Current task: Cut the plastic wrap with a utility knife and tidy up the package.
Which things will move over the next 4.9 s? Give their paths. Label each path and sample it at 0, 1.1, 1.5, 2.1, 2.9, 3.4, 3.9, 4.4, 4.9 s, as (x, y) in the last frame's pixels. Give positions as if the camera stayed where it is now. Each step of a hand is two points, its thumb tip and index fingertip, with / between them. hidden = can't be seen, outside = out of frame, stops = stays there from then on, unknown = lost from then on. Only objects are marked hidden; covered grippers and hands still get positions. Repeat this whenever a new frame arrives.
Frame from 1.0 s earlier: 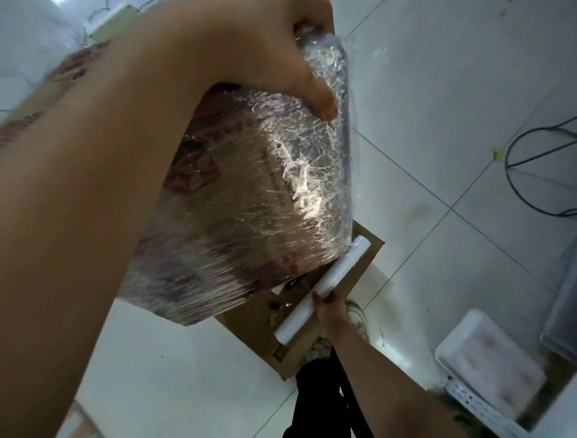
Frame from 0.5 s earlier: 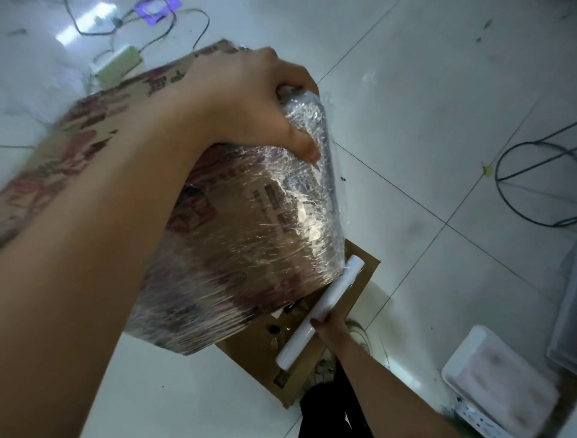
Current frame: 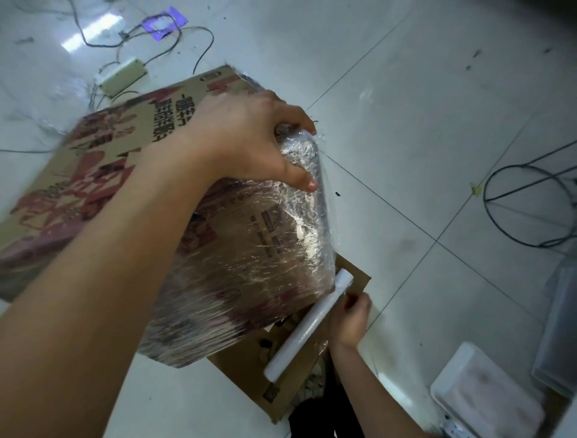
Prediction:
plastic-wrapped printed cardboard box: (185, 221) (179, 192) (182, 186) (187, 186) (190, 192) (190, 195) (182, 186) (202, 194) (146, 209)
left hand: (326, 185)/(321, 125) (317, 157)/(303, 145) (282, 128)/(289, 107) (308, 99)/(290, 86) (311, 91)/(295, 73) (312, 93)/(298, 76) (329, 115)/(359, 45) (87, 243)/(119, 262) (113, 292)/(109, 290)
right hand: (346, 296)/(346, 294) (326, 174)/(344, 150) (313, 175)/(318, 145) (322, 212)/(329, 180) (332, 228)/(328, 224) (345, 236)/(323, 235) (326, 112)/(289, 117) (311, 114)/(291, 145) (279, 163)/(275, 177)

